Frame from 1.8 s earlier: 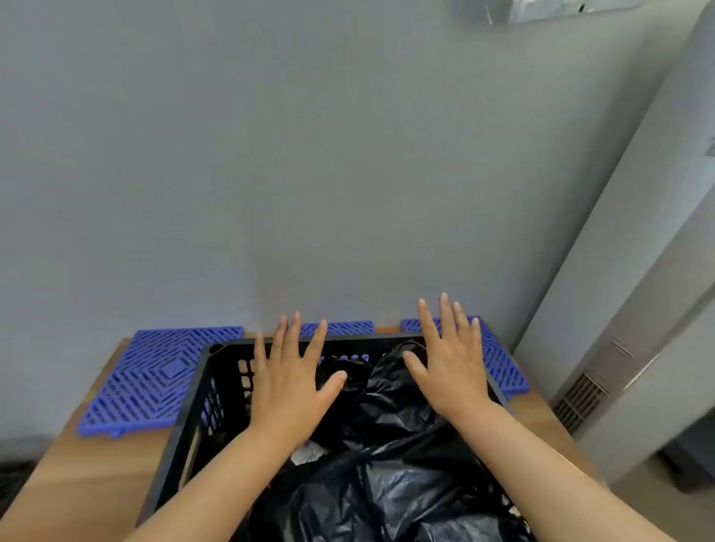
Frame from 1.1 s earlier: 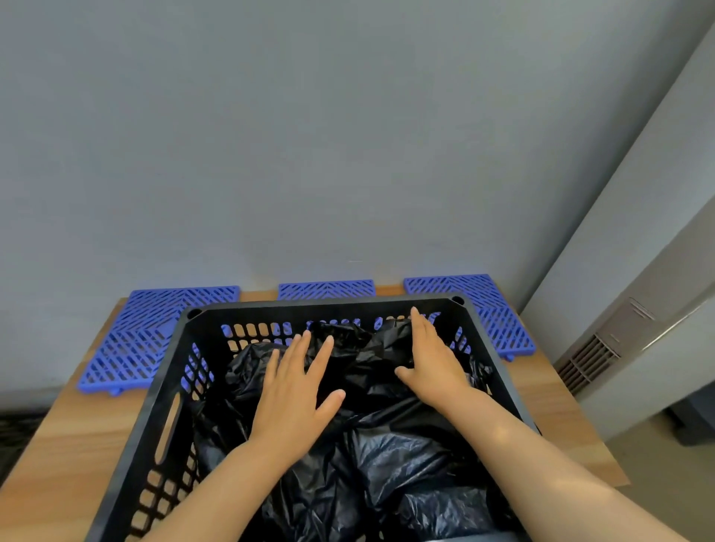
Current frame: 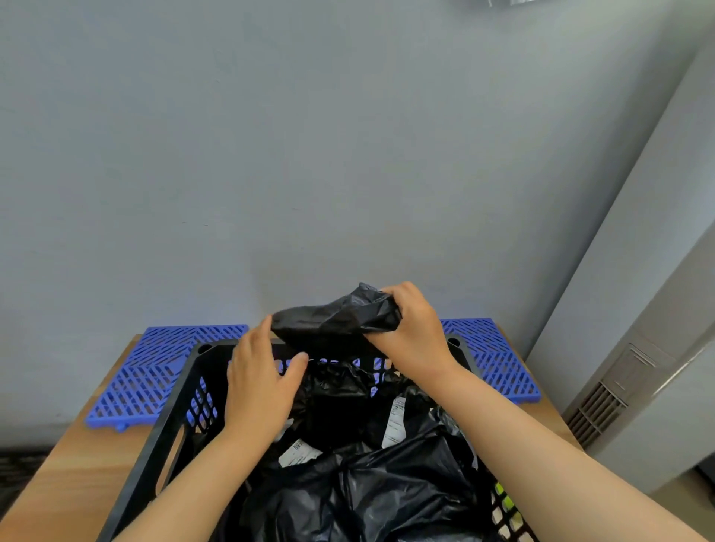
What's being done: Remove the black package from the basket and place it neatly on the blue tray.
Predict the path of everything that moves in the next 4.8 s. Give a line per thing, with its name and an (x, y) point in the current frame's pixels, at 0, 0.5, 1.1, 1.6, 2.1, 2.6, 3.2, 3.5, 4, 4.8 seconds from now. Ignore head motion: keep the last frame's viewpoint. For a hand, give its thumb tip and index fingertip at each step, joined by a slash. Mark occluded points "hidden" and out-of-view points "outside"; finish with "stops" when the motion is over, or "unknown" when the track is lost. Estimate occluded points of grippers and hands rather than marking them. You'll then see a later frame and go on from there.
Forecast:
black package with torn label scraps: (335, 322) (333, 324) (332, 356) (324, 360) (213, 299) (79, 352) (132, 363) (140, 366) (138, 357) (135, 369)
left hand: (301, 349)/(267, 312) (301, 317)/(314, 325) (328, 371)/(311, 371) (321, 389)/(310, 372) (203, 323)/(193, 306) (65, 343)/(56, 346) (133, 377)/(126, 354) (149, 381)/(132, 358) (149, 369)/(119, 345) (161, 356)/(137, 324)
right hand: (362, 322)/(372, 304) (361, 337)/(351, 316) (340, 414)/(339, 382) (354, 364)/(363, 347) (241, 325)/(254, 304) (158, 314)/(175, 293) (166, 325)/(177, 328) (168, 323)/(175, 330) (169, 323)/(175, 333) (178, 317)/(181, 328)

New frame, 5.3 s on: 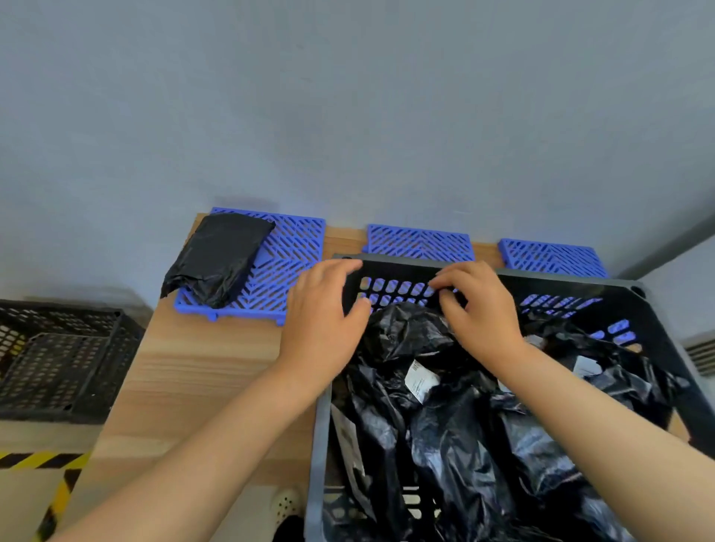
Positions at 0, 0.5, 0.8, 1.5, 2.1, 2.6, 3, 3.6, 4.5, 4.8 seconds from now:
black package with long punctured label: (404, 335) (402, 339) (435, 315) (474, 327) (432, 263) (467, 208) (452, 208) (403, 259) (405, 248) (405, 248)
left hand: (361, 295)/(358, 258) (379, 309)/(374, 272) (386, 302)/(377, 266) (479, 333)/(426, 253) (414, 230)/(421, 231) (402, 194)/(390, 193) (400, 214)/(397, 230) (388, 222)/(394, 214) (393, 218)/(395, 220) (404, 216)/(397, 234)
right hand: (445, 290)/(432, 287) (414, 342)/(416, 331) (456, 295)/(463, 290) (496, 294)/(494, 287) (475, 257)/(471, 248) (496, 200)/(487, 206) (469, 196)/(464, 205) (412, 259)/(410, 261) (497, 233)/(481, 231) (504, 311)/(490, 296)

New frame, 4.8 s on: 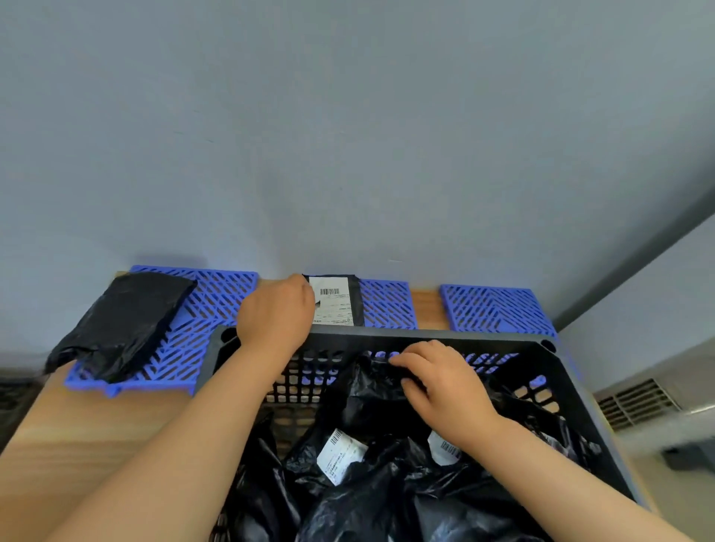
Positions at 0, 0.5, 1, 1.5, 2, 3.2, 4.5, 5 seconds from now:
ripped black package showing green contents: (374, 397) (382, 419) (375, 328) (354, 312) (325, 330) (573, 303) (404, 302) (396, 310)
left hand: (298, 280)/(296, 297) (327, 333)/(322, 303) (296, 313)/(286, 273) (311, 287)/(333, 301) (313, 338)/(291, 311) (568, 304)/(573, 288) (375, 299)/(363, 292) (373, 300)/(362, 293)
right hand: (405, 380)/(392, 362) (380, 427)/(386, 388) (416, 325)/(424, 307) (378, 352)/(386, 328) (399, 429)/(364, 372) (581, 339)/(591, 273) (392, 303)/(409, 282) (389, 321)/(399, 318)

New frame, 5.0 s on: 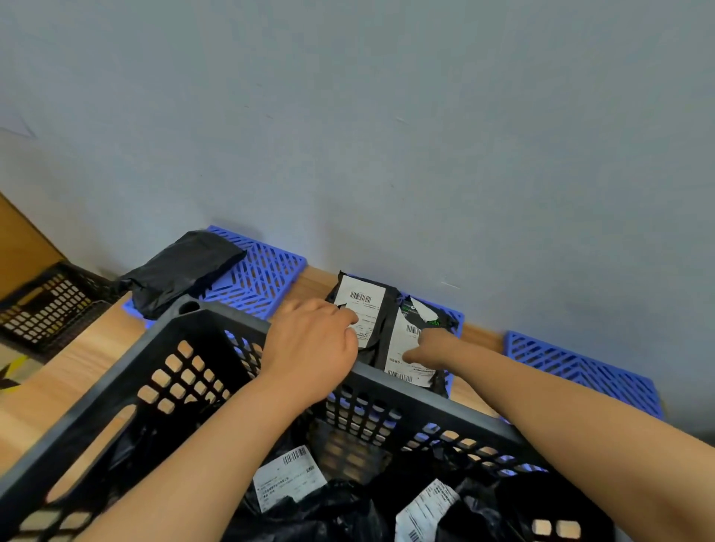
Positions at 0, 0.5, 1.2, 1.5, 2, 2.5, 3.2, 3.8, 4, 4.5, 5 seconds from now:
small crinkled black package with half label: outside outside outside outside (449, 393) (360, 419) (380, 481) (645, 376) (629, 390) (559, 399) (567, 408)
left hand: (349, 322)/(357, 310) (346, 317)/(355, 313) (362, 490)/(362, 425) (350, 507)/(355, 458) (338, 524)/(339, 483) (330, 513)/(320, 443) (328, 493)/(327, 427) (588, 452)/(567, 375) (587, 464)/(577, 388) (560, 465)/(526, 427) (556, 465)/(523, 429)
right hand: (401, 354)/(419, 355) (423, 337)/(418, 331) outside outside (475, 523)/(530, 530) outside outside/(547, 504) outside (699, 432)/(697, 422) (586, 419)/(605, 404) (603, 430)/(618, 412)

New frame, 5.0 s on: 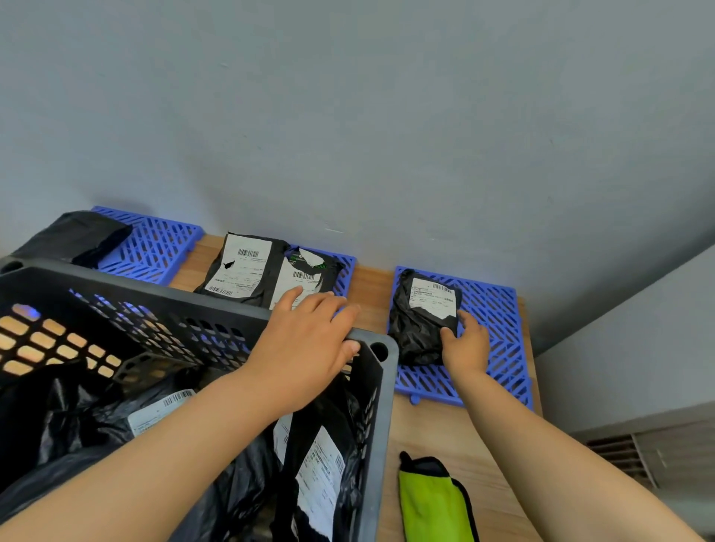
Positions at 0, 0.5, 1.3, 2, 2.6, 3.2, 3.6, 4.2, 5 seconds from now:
wide black package with half label: (317, 483) (317, 483) (317, 483) (298, 521) (265, 415) (247, 317) (359, 279) (512, 304) (499, 331)
left hand: (350, 342)/(342, 325) (294, 353)/(319, 307) (195, 401)/(223, 361) (200, 434)/(232, 386) (198, 433)/(204, 389) (201, 355)/(198, 338) (308, 286)/(311, 281) (411, 306)/(391, 296) (405, 301)/(394, 299)
right hand: (445, 326)/(461, 311) (410, 310)/(404, 283) (280, 464)/(290, 395) (266, 510)/(285, 450) (236, 370)/(264, 306) (238, 393)/(316, 318) (364, 348)/(408, 302) (526, 338)/(525, 330) (513, 354)/(533, 333)

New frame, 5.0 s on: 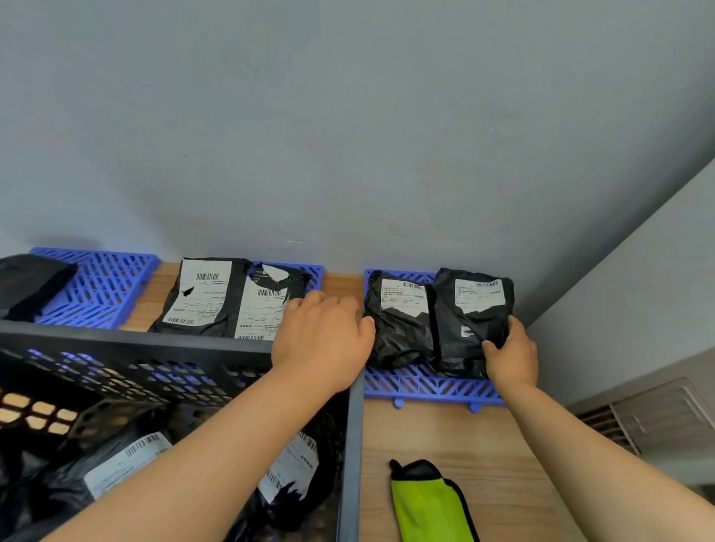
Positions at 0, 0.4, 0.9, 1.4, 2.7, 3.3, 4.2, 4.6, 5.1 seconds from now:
black package with scratched label: (290, 469) (290, 469) (290, 469) (285, 458) (231, 425) (194, 377) (409, 264) (415, 297) (397, 307)
left hand: (366, 307)/(357, 305) (359, 306)/(370, 308) (172, 383)/(197, 364) (105, 427)/(136, 406) (141, 463)/(123, 369) (89, 410)/(74, 400) (288, 282)/(290, 269) (317, 302)/(309, 302) (311, 298)/(309, 308)
right hand: (487, 342)/(503, 318) (450, 335)/(460, 298) (292, 355)/(272, 317) (267, 451)/(288, 400) (190, 409)/(205, 357) (183, 444)/(221, 367) (405, 297)/(437, 265) (425, 309)/(439, 287) (409, 323)/(426, 303)

